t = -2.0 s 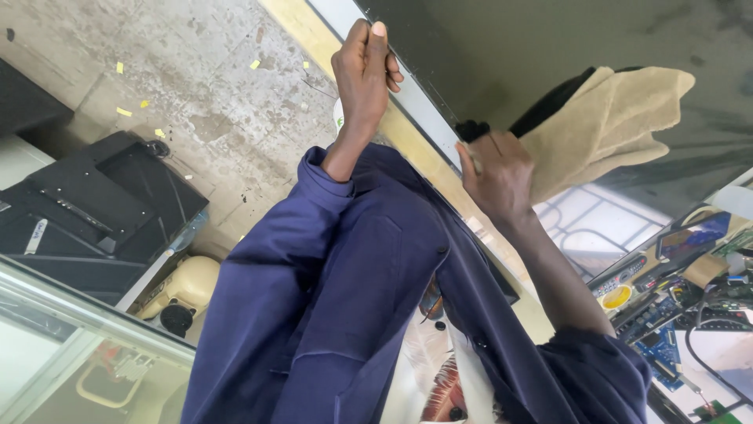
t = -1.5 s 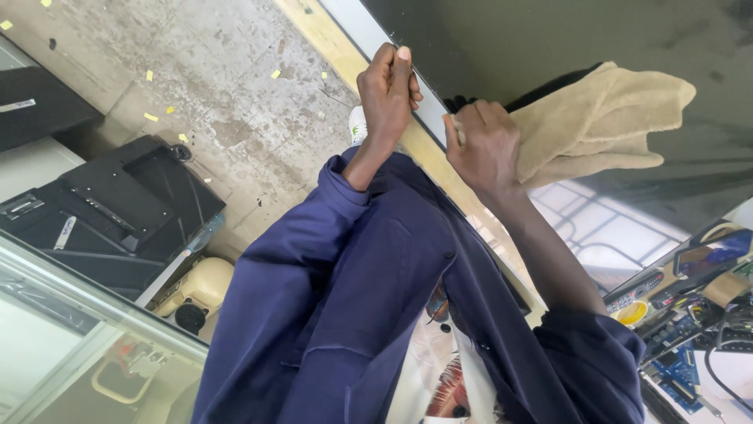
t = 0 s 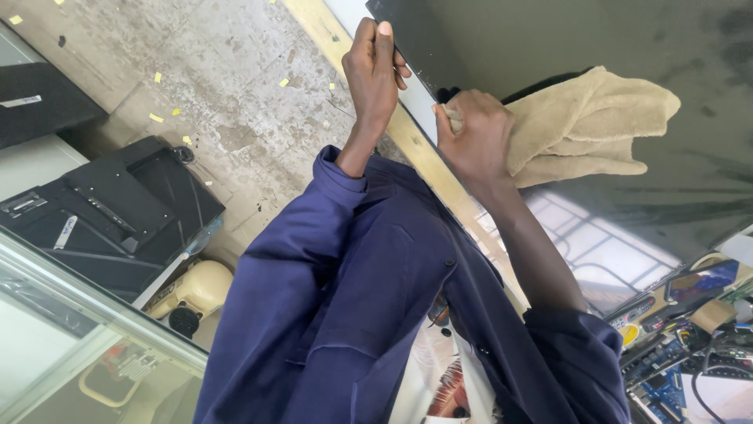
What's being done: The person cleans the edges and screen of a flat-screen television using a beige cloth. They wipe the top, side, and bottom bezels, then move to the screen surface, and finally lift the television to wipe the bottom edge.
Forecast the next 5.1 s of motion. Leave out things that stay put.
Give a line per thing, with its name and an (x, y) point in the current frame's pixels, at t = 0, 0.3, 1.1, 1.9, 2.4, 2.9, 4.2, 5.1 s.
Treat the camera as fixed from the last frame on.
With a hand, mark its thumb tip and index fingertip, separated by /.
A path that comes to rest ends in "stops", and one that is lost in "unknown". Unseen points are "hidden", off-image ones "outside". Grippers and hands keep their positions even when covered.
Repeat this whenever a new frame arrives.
black flat-screen television: (612, 77) (608, 61) (617, 84) (587, 158) (609, 161) (675, 174) (537, 159) (519, 150)
beige cloth: (582, 124) (573, 107) (576, 105) (662, 224) (712, 275) outside (586, 197) (564, 181)
left hand: (387, 29)/(392, 55) (387, 31)/(394, 55) (388, 33)/(394, 57) (407, 43)/(412, 63) (401, 73)/(407, 93) (404, 180)/(413, 191) (437, 188)/(438, 195) (435, 169)/(428, 183)
right hand: (438, 105)/(454, 117) (424, 86)/(440, 98) (425, 91)/(439, 101) (541, 226)/(554, 249) (604, 273)/(614, 293) (726, 260)/(731, 272) (450, 214)/(448, 221) (439, 178)/(439, 183)

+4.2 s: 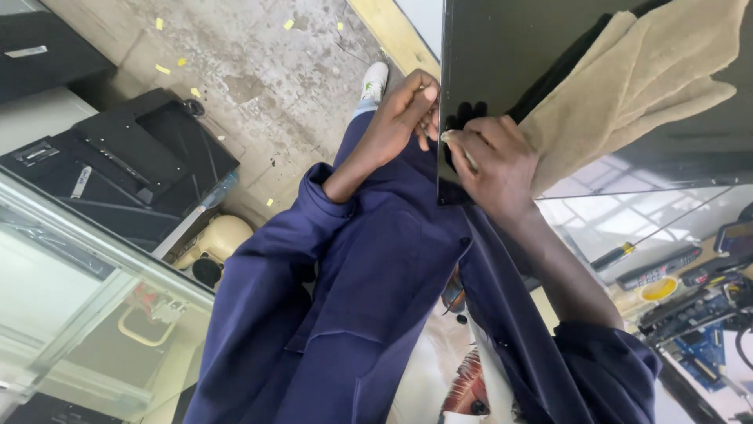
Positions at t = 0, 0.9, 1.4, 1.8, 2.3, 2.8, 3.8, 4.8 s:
black flat-screen television: (565, 41) (542, 31) (548, 12) (548, 9) (556, 8) (559, 5) outside outside
beige cloth: (629, 88) (600, 66) (607, 44) (607, 46) (616, 47) (617, 43) (615, 47) (606, 35)
left hand: (435, 92)/(439, 105) (435, 69)/(427, 91) (435, 66)/(426, 90) (435, 66)/(426, 93) (434, 71)/(437, 94) (436, 67)/(431, 93) (439, 35)/(431, 60) (436, 21)/(433, 58)
right hand: (453, 128)/(450, 136) (440, 82)/(440, 87) (440, 63)/(441, 76) (440, 69)/(441, 84) (444, 68)/(444, 81) (444, 53)/(444, 67) (447, 80)/(447, 85) (451, 31)/(444, 38)

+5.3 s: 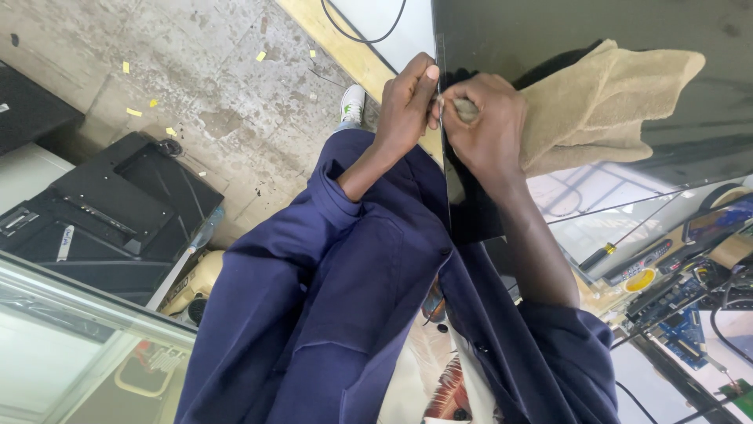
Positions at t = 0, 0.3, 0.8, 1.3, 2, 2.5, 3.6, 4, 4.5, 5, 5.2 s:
black flat-screen television: (588, 47) (589, 35) (599, 22) (616, 9) outside (624, 7) (603, 32) (589, 47) (590, 40) (599, 34) (599, 35)
beige cloth: (594, 106) (596, 105) (601, 98) (592, 87) (592, 84) (598, 80) (605, 93) (596, 121) (591, 123) (589, 118) (587, 129)
left hand: (438, 71)/(436, 95) (438, 73)/(438, 95) (438, 69)/(435, 97) (436, 68)/(439, 96) (438, 67)/(435, 98) (438, 69)/(435, 102) (442, 70)/(437, 98) (447, 72)/(440, 98) (443, 66)/(437, 98) (438, 52)/(437, 74) outside
right hand: (452, 99)/(442, 108) (451, 108)/(448, 117) (452, 104)/(449, 111) (449, 51)/(443, 57) (448, 38)/(444, 45) (451, 43)/(444, 50) (456, 91)/(453, 101) (460, 172)/(459, 175) (451, 160)/(455, 170) (449, 142)/(449, 146) (449, 162)/(458, 161)

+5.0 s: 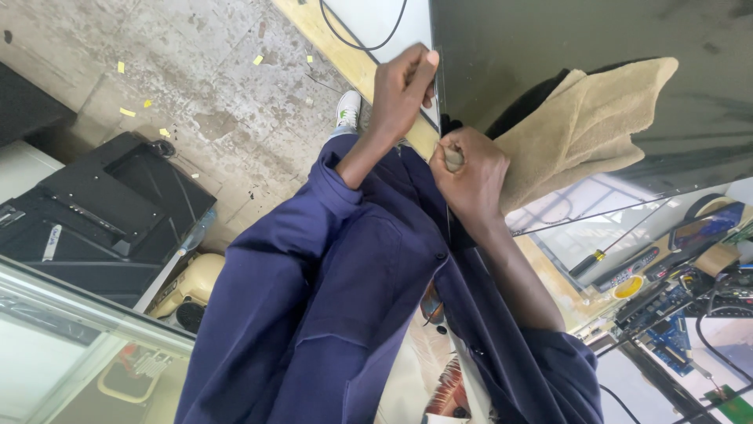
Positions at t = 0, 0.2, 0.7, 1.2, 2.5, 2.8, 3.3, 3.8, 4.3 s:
black flat-screen television: (588, 47) (588, 49) (599, 49) (602, 28) (579, 78) stops
beige cloth: (579, 127) (577, 138) (578, 132) (571, 112) (581, 165) (584, 160) (586, 157) (594, 162) (588, 164)
left hand: (434, 59)/(433, 81) (434, 7)/outside outside outside/(425, 13) outside outside outside outside outside
right hand: (443, 148)/(443, 152) (444, 167)/(452, 166) (443, 133)/(451, 141) (439, 73)/(445, 81) (455, 192)/(464, 205) (451, 157)/(461, 171) (451, 151)/(457, 164) (458, 146)/(460, 152) (454, 155)/(459, 167)

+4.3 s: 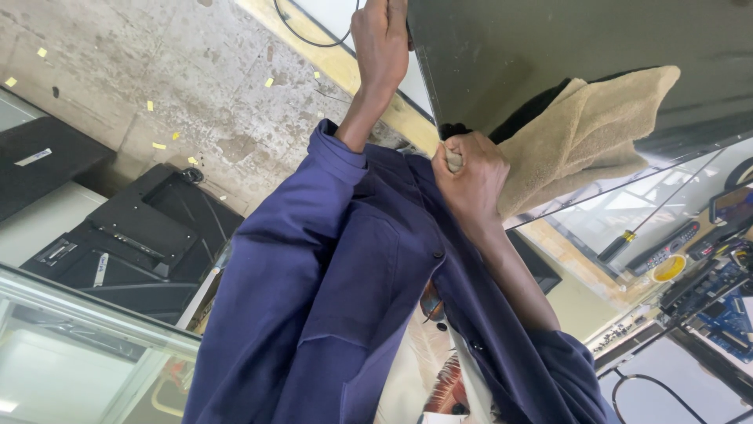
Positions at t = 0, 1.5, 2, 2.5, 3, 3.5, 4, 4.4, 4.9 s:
black flat-screen television: (565, 47) (595, 63) (622, 68) (664, 62) (651, 37) (679, 19) (657, 14) (603, 67) (547, 97)
beige cloth: (582, 135) (585, 155) (685, 264) (750, 268) (718, 198) (695, 221) (671, 267) (660, 258) (646, 243)
left hand: outside outside/(403, 14) (440, 96)/(440, 101) (461, 207)/(454, 192) (440, 190)/(436, 182) (340, 71)/(347, 89) outside (443, 131)/(453, 129) (512, 233)/(515, 208)
right hand: (446, 145)/(451, 156) (463, 197)/(472, 210) (749, 277)/(750, 283) outside outside outside (649, 266)/(646, 271) (663, 243)/(660, 245) (628, 233)/(632, 240)

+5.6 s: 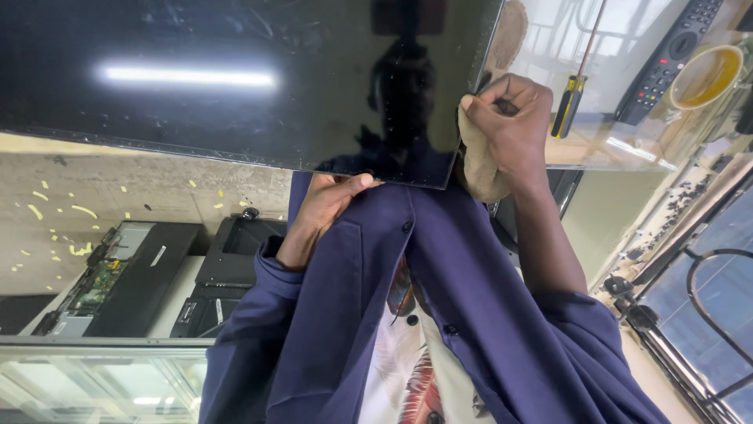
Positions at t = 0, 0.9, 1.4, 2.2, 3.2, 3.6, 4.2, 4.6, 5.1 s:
black flat-screen television: (241, 65) (248, 69) (254, 67) (263, 52) (245, 36) (235, 31) (230, 15) outside outside
beige cloth: (485, 130) (483, 124) (482, 126) (490, 116) (495, 99) (493, 79) (505, 55) (521, 35) (527, 1)
left hand: (373, 184)/(370, 158) (375, 191)/(366, 161) (375, 189)/(368, 161) (374, 182)/(369, 151) (376, 184)/(369, 150) (368, 183)/(353, 141) (366, 185)/(352, 143) (372, 183)/(367, 149) (370, 182)/(367, 171)
right hand: (463, 101)/(477, 112) (458, 114)/(472, 123) (462, 125)/(472, 130) (462, 122)/(472, 127) (461, 109)/(477, 122) (496, 15)/(506, 42) outside (482, 46)/(495, 61) outside

